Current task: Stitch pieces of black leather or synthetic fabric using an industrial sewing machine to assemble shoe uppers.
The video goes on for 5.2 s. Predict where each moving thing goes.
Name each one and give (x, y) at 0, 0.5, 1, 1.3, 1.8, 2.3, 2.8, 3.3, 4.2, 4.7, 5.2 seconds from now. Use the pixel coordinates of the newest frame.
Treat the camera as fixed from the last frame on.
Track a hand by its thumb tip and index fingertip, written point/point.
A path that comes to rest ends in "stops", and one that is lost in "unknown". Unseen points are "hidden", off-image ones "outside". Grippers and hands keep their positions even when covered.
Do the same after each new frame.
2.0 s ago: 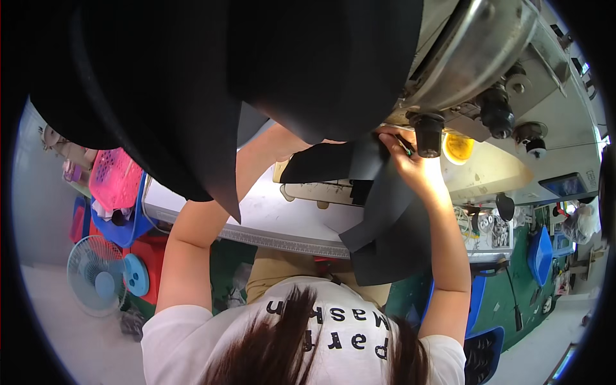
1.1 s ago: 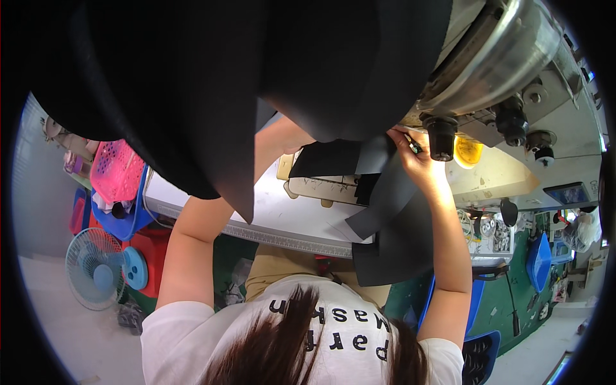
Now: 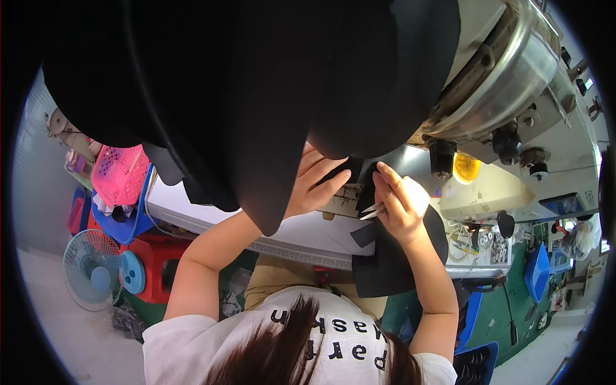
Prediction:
metal thread snips: (373, 211) (385, 197) (402, 195) (398, 217) (370, 220) (365, 216) (360, 219) (366, 223) (385, 173) (370, 209) (379, 210)
curved black leather shoe upper: (409, 166) (409, 162) (395, 193) (409, 167) (415, 171) (413, 169) (412, 172) (405, 172) (373, 182) (380, 170) (379, 172)
small black fabric piece: (345, 171) (358, 167) (348, 159) (343, 155) (334, 148) (334, 148) (334, 148) (334, 148) (329, 174) (340, 171) (345, 170)
left hand: (336, 179)/(346, 172) (341, 172)/(348, 167) (335, 153)/(346, 145) (346, 372)/(345, 371) outside outside outside (300, 158)/(334, 161) (321, 160)/(325, 142) (347, 113)/(343, 95) (322, 169)/(319, 145)
right hand: (381, 197)/(378, 174) (391, 188)/(382, 164) (399, 183)/(394, 160) (389, 198)/(385, 185) (370, 211)/(364, 200) (367, 209)/(364, 202) (371, 216)/(358, 195) (376, 219)/(365, 207) (387, 176)/(379, 152) (381, 193)/(373, 162) (386, 196)/(379, 161)

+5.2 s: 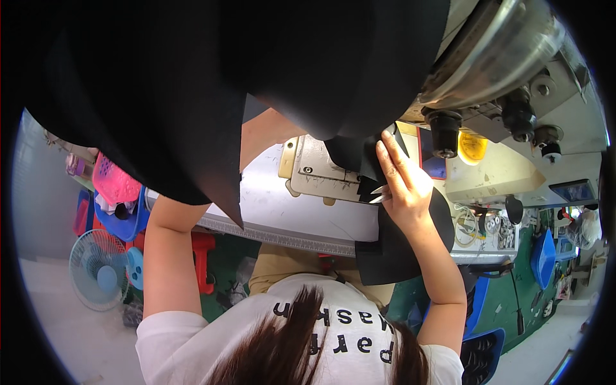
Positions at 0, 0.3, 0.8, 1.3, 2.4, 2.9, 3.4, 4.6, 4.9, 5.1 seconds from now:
metal thread snips: (381, 194) (381, 195) (389, 201) (396, 203) (429, 189) (400, 183) (402, 175) (475, 187) (420, 150) (420, 146)
curved black leather shoe upper: (380, 154) (379, 153) (380, 145) (380, 144) (400, 141) hidden hidden hidden hidden hidden
curved black leather shoe upper: (398, 248) (398, 248) (398, 248) (398, 248) (398, 248) (398, 248) (398, 248) (420, 211) (399, 201) (400, 202)
small black fabric piece: hidden hidden hidden hidden hidden hidden hidden (225, 166) (212, 149) (239, 151)
left hand: (320, 153)/(317, 128) (309, 155)/(303, 131) (333, 114)/(324, 94) (337, 156)/(343, 153) (314, 138)/(317, 124) (273, 57)/(275, 46) unknown
right hand: (388, 179)/(379, 143) (391, 180)/(378, 144) (393, 184)/(378, 153) (395, 187)/(383, 160) (415, 161)/(421, 152) (392, 187)/(399, 177) (390, 185)/(402, 173) (458, 172)/(457, 170) (399, 149)/(399, 137) (399, 143)/(398, 132)

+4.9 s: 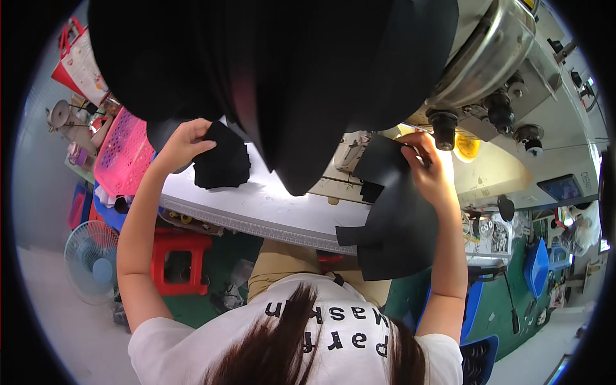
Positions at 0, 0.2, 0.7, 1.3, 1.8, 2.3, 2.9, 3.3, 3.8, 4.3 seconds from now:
metal thread snips: (421, 154) (421, 150) (418, 147) (418, 146) (401, 185) (381, 189) (393, 174) (396, 183) (382, 198) (386, 164)
curved black leather shoe upper: (402, 197) (403, 198) (404, 185) (401, 185) (395, 193) (413, 150) (417, 151) (412, 149) (411, 153) (378, 164)
small black fabric piece: (224, 144) (250, 148) (329, 162) (328, 161) (338, 159) (355, 153) (367, 144) (353, 148) (337, 153) (349, 160)
left hand: (217, 148)/(215, 140) (276, 147)/(279, 134) (348, 143)/(344, 119) (320, 146)/(321, 113) (323, 139)/(329, 113) (344, 160)/(354, 151) (347, 149)/(357, 142) (338, 136)/(354, 128) (316, 155)/(333, 145) (340, 144)/(328, 131)
right hand: (402, 152)/(402, 141) (402, 147)/(401, 137) (404, 143)/(396, 132) (398, 139)/(398, 132) (374, 171)/(393, 139) (385, 165)/(384, 155) (394, 160)/(386, 140) (392, 170)/(389, 147) (380, 193)/(375, 166) (383, 158)/(382, 136)

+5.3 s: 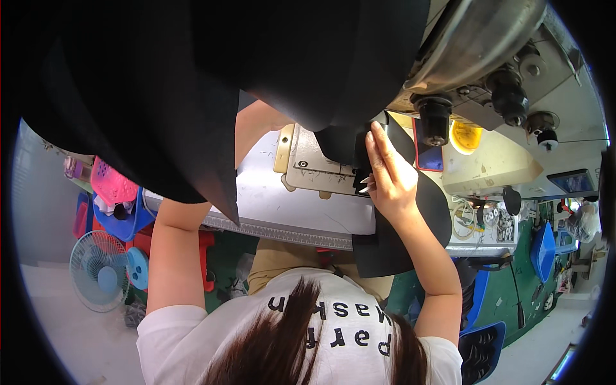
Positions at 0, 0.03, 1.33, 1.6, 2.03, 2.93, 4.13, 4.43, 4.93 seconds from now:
metal thread snips: (368, 184) (367, 184) (390, 196) (392, 186) (404, 144) (403, 177) (403, 175) (401, 182) (401, 184)
curved black leather shoe upper: (373, 146) (373, 146) (380, 136) (379, 131) (385, 143) hidden hidden hidden hidden
small black fabric piece: (336, 144) (336, 144) (353, 141) (356, 139) hidden hidden hidden hidden hidden
left hand: (331, 129)/(309, 123) (325, 134)/(304, 127) (339, 150)/(346, 144) (340, 143)/(346, 138) (339, 117)/(344, 110) outside (219, 149)/(214, 138) (222, 152)/(219, 136) (209, 152)/(204, 149)
right hand: (377, 168)/(373, 134) (375, 168)/(371, 133) (381, 169)/(376, 153) (384, 161)/(377, 144) (396, 139)/(383, 116) (393, 186)/(403, 175) (402, 180)/(410, 175) (406, 183)/(409, 177) (405, 184)/(405, 177)

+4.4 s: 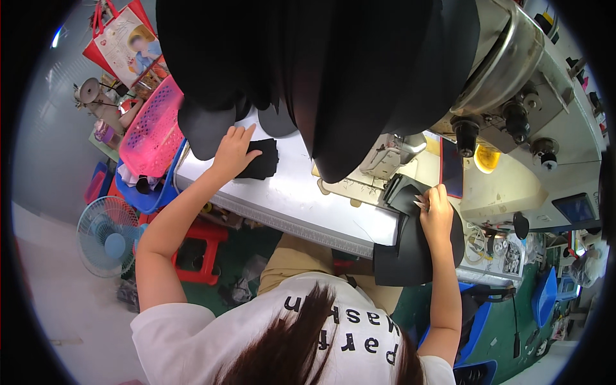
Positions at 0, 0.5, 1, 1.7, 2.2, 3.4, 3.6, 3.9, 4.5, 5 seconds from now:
metal thread snips: (422, 202) (421, 204) (443, 227) (437, 163) (441, 161) (409, 196) (404, 195) (407, 202) (426, 166) (388, 207)
curved black leather shoe upper: (414, 245) (414, 243) (428, 208) (418, 198) (419, 196) (414, 206) (454, 178) (446, 166) (427, 196) (444, 173)
small black fabric piece: (258, 160) (251, 158) (382, 210) (352, 168) (360, 164) (376, 160) (380, 159) (387, 158) hidden hidden
left hand: (257, 150)/(256, 134) (246, 146)/(242, 142) (399, 195)/(394, 198) (383, 155)/(383, 139) (379, 130)/(375, 121) (373, 173)/(379, 141) (364, 168)/(376, 149) (367, 161)/(380, 157) (366, 140)/(373, 134) (349, 154)/(367, 144)
right hand: (426, 204)/(429, 198) (425, 204)/(425, 197) (437, 221)/(437, 216) (426, 161)/(426, 153) (428, 162)/(424, 146) (391, 187)/(411, 154) (404, 172)/(408, 155) (412, 180)/(409, 165) (424, 157)/(419, 139) (391, 202)/(388, 181)

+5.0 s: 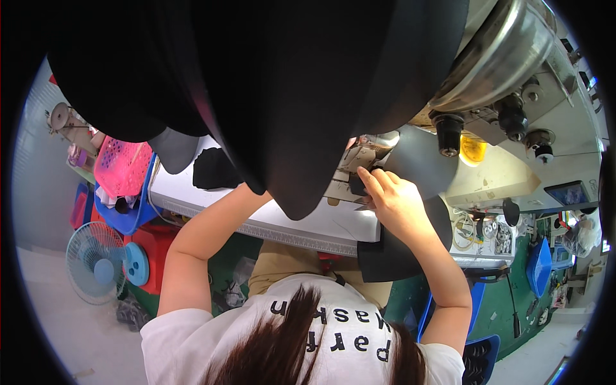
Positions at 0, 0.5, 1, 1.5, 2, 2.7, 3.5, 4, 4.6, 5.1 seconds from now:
metal thread snips: (367, 203) (389, 159) (378, 189) (381, 191) (379, 186) (391, 207) (399, 196) (406, 187) (398, 210) (395, 179)
curved black leather shoe upper: (424, 162) (378, 170) (387, 153) (389, 156) (380, 155) (390, 154) (391, 160) (399, 157) stops
small black fabric piece: hidden (333, 152) (352, 153) (358, 153) (350, 150) (355, 152) (353, 151) (364, 147) hidden hidden
left hand: (319, 151)/(336, 139) (314, 145)/(319, 130) (368, 138)/(341, 127) (352, 133)/(337, 117) (334, 105)/(321, 89) (347, 148)/(341, 117) (365, 123)/(355, 106) (335, 131)/(334, 113) (369, 161)/(399, 132) (338, 156)/(364, 120)
right hand: (369, 196)/(364, 176) (388, 154)/(387, 136) (383, 173)/(379, 144) (388, 178)/(383, 144) (385, 176)/(376, 140) (402, 199)/(394, 175) unknown

